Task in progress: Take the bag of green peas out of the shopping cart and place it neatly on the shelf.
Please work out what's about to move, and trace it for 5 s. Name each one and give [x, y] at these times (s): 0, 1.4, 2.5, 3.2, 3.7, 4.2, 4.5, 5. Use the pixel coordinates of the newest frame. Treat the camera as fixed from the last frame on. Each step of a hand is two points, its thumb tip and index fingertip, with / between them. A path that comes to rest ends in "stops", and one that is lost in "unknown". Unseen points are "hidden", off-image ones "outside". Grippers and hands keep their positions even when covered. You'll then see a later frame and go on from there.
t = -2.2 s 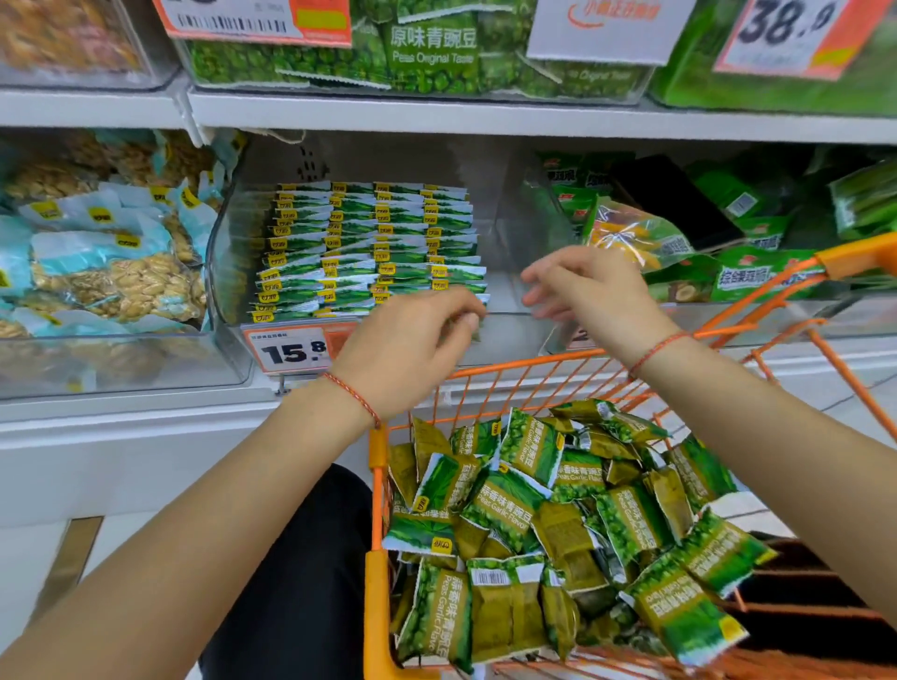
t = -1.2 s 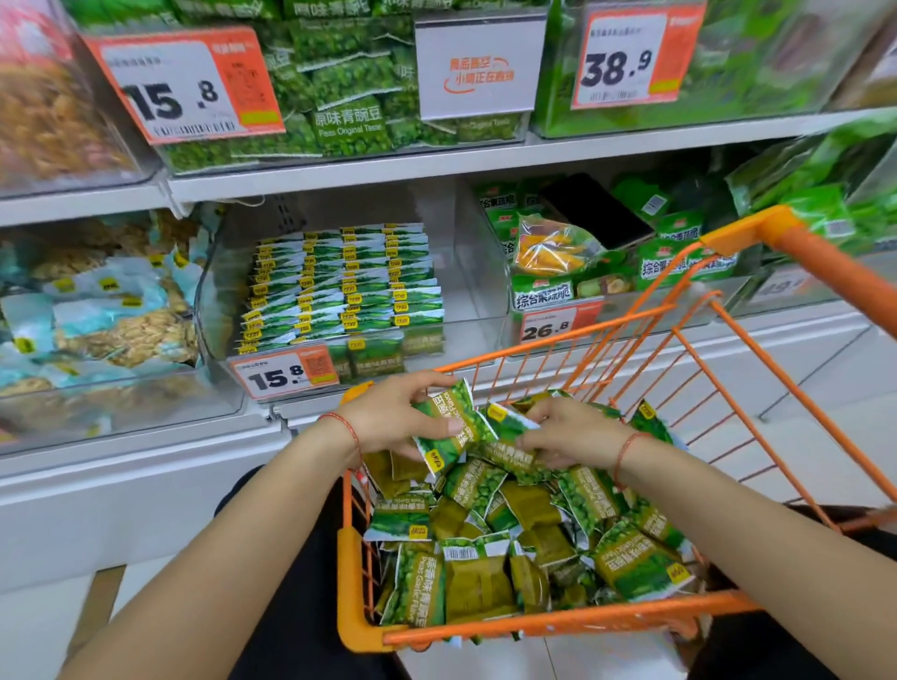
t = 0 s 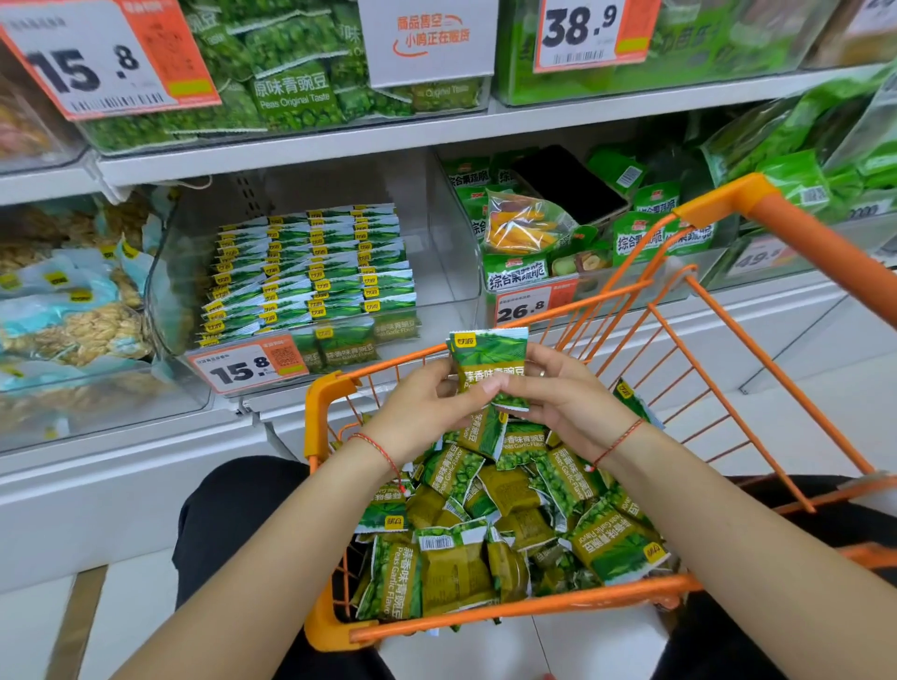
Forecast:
green pea snack packets: [489, 366] [414, 298] [397, 327] stops
left hand: [504, 379]/[497, 367] [342, 294]/[329, 299] [336, 288]/[329, 305] [335, 289]/[327, 310] [327, 294]/[314, 312] [324, 287]/[321, 292] [365, 309]/[377, 305] [448, 429]/[429, 434]
right hand: [490, 383]/[485, 353] [405, 305]/[399, 280] [386, 304]/[388, 302] [412, 228]/[424, 276] [422, 199]/[397, 225] [388, 171]/[379, 201] [445, 295]/[436, 310] [479, 407]/[496, 406]

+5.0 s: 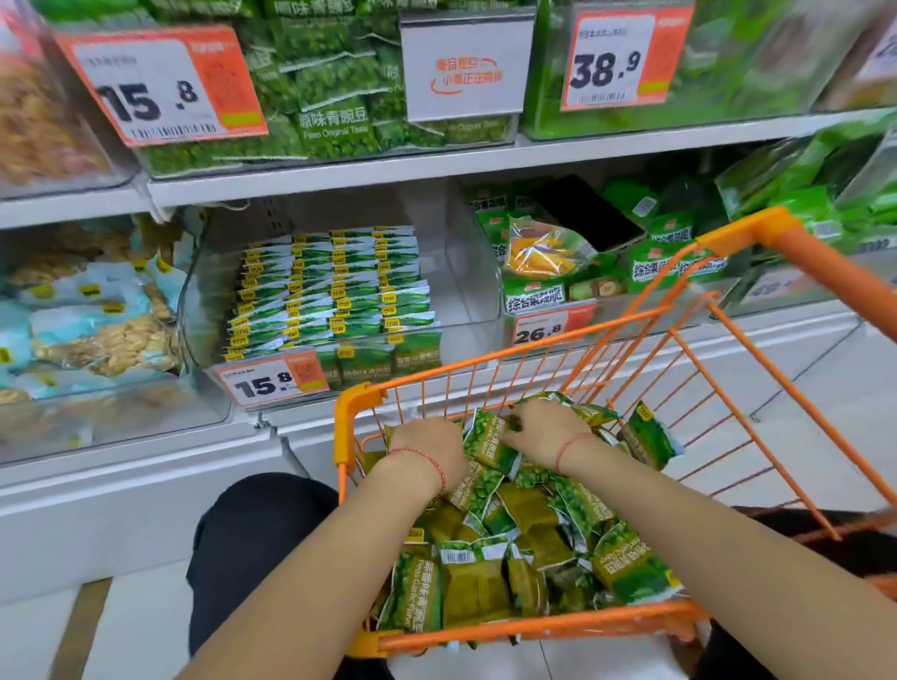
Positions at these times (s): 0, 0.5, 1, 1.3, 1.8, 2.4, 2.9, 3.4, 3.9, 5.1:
green pea snack packets: [488, 440] [500, 446] [504, 471] [511, 466] [520, 448] [516, 429] [502, 417] [498, 419] [505, 456] [484, 467]
left hand: [465, 448]/[445, 453] [507, 456]/[486, 464] [503, 467]/[507, 396] [514, 467]/[507, 416] [515, 445]/[509, 403] [506, 407]/[511, 378] [498, 395]/[505, 358] [498, 398]/[506, 359] [495, 427]/[506, 396] [486, 451]/[480, 447]
right hand: [496, 428]/[511, 427] [493, 470]/[517, 464] [500, 437]/[505, 440] [525, 394]/[528, 423] [643, 421]/[640, 407] [537, 387]/[541, 387] [503, 392]/[502, 383] [489, 436]/[485, 395] [512, 433]/[502, 412] [506, 434]/[523, 447]

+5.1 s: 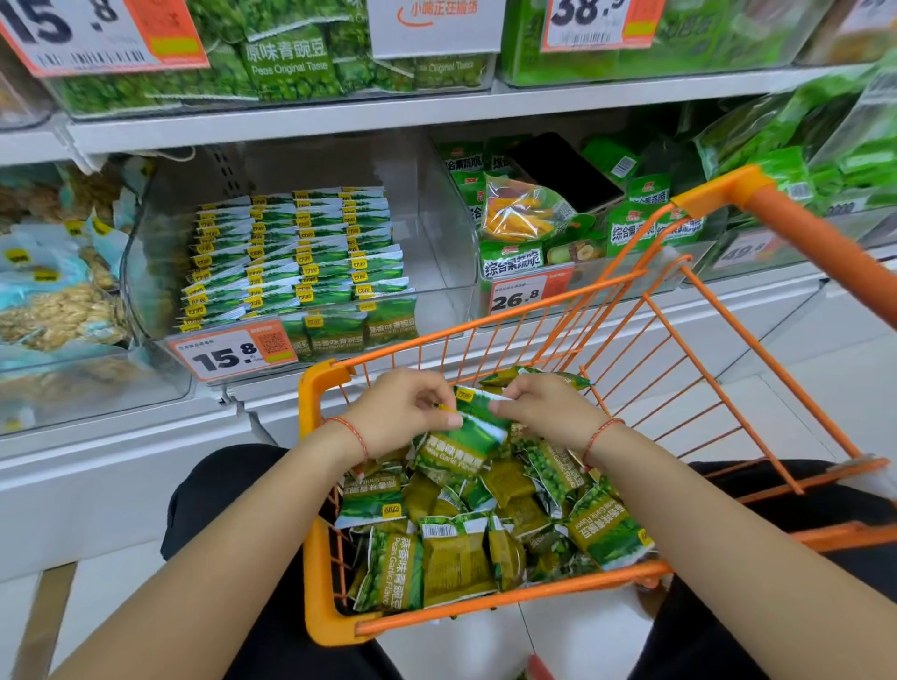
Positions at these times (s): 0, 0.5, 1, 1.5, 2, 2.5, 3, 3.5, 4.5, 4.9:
green pea snack packets: [462, 435] [469, 395] [473, 389] [479, 374] [474, 368] [430, 298] [391, 185] [408, 201] [413, 221] [415, 217]
left hand: [464, 419]/[458, 415] [464, 355]/[453, 361] [488, 375]/[483, 328] [496, 352]/[497, 351] [487, 340]/[493, 353] [453, 298]/[452, 284] [408, 177]/[380, 186] [419, 211]/[402, 202] [402, 247]/[402, 212] [406, 244]/[393, 196]
right hand: [484, 402]/[502, 414] [476, 369]/[472, 376] [471, 406]/[462, 375] [486, 363]/[490, 335] [486, 347]/[481, 331] [449, 280]/[447, 255] [438, 211]/[453, 189] [452, 216]/[449, 195] [456, 217]/[446, 203] [457, 219]/[447, 204]

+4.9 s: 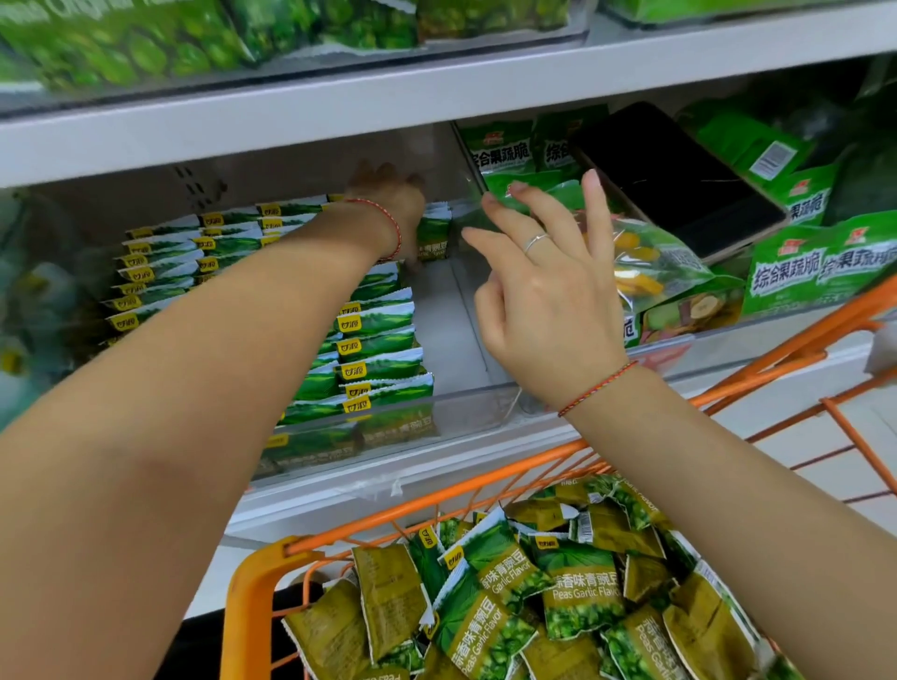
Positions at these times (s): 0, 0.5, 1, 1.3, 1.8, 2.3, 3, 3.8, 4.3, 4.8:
green pea snack packets: hidden hidden hidden hidden hidden hidden hidden [542, 555] [596, 564] [552, 559]
left hand: [420, 273]/[400, 202] [423, 266]/[410, 209] [416, 241]/[382, 185] [415, 234]/[385, 195] [435, 214]/[408, 218] [432, 234]/[434, 239] outside [546, 579]/[502, 482] [500, 601]/[575, 594] [441, 579]/[517, 590]
right hand: [498, 268]/[480, 236] [499, 266]/[480, 236] [497, 267]/[479, 240] [499, 265]/[480, 238] [499, 267]/[481, 240] [497, 264]/[479, 239] [662, 595]/[628, 549] [647, 545]/[678, 527] [712, 509]/[675, 499] [736, 560]/[725, 578]

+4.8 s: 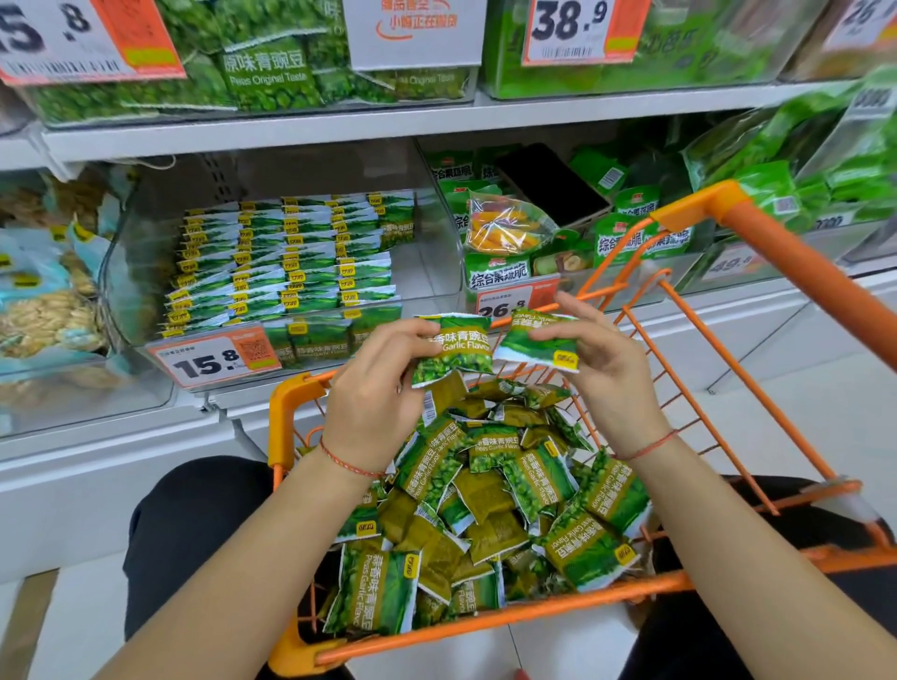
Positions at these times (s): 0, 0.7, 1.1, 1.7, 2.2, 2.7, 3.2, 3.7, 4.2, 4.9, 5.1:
green pea snack packets: [457, 348] [440, 338] [481, 363] [491, 380] [508, 366] [504, 379] [491, 377] [478, 368] [482, 371] stops
left hand: [401, 372]/[435, 340] [397, 360]/[411, 338] [423, 369]/[449, 364] [455, 372]/[474, 374] [457, 375]/[474, 363] [486, 384]/[495, 334] [474, 371]/[476, 348] [476, 373]/[445, 372] [481, 370]/[420, 418] [465, 354]/[452, 378] [463, 361]/[463, 374]
right hand: [557, 365]/[530, 338] [548, 330]/[550, 316] [535, 334]/[490, 355] [516, 342]/[488, 351] [502, 366]/[504, 350] [503, 372]/[489, 370] [495, 383]/[477, 371] [504, 377]/[483, 346] [481, 384]/[495, 345] [483, 394]/[490, 346] [482, 399]/[489, 343]

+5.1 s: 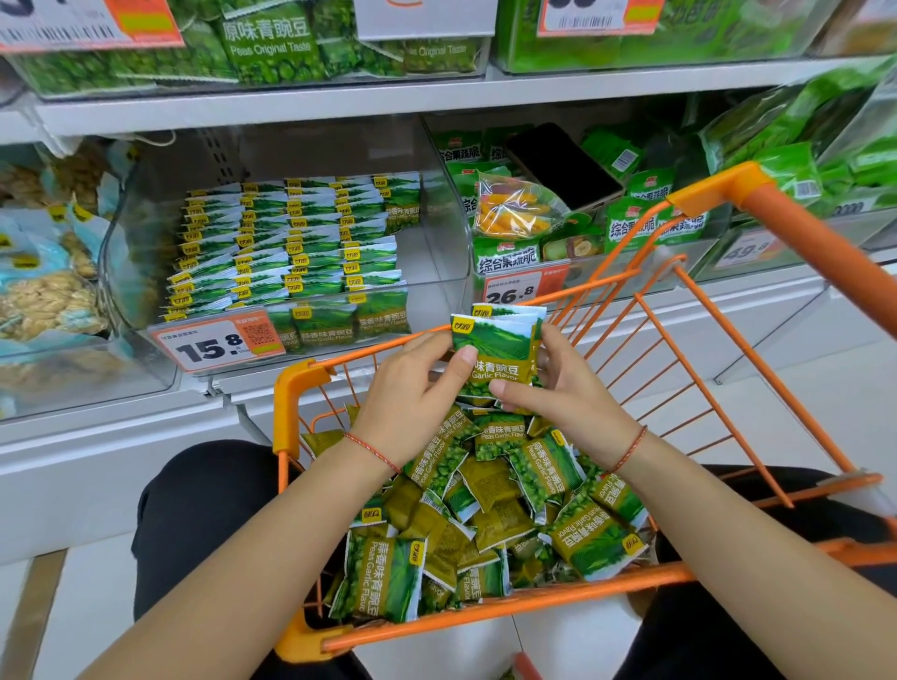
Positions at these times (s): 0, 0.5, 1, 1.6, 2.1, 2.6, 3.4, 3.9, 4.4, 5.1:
green pea snack packets: [496, 355] [494, 354] [479, 374] [412, 278] [398, 181] [414, 223] [410, 217] stops
left hand: [472, 347]/[471, 361] [465, 346]/[463, 302] [487, 428]/[502, 301] [432, 302]/[420, 270] [416, 176]/[382, 178] [421, 241]/[406, 209] [406, 230]/[387, 185] [408, 226]/[385, 170] [400, 212]/[389, 185] [421, 465]/[436, 447]
right hand: [490, 387]/[497, 330] [489, 380]/[497, 326] [475, 419]/[474, 360] [420, 283]/[420, 237] [438, 214]/[445, 194] [445, 210]/[445, 202] [449, 219]/[444, 210] [450, 222]/[445, 212] [464, 218]/[450, 214] [572, 457]/[523, 417]

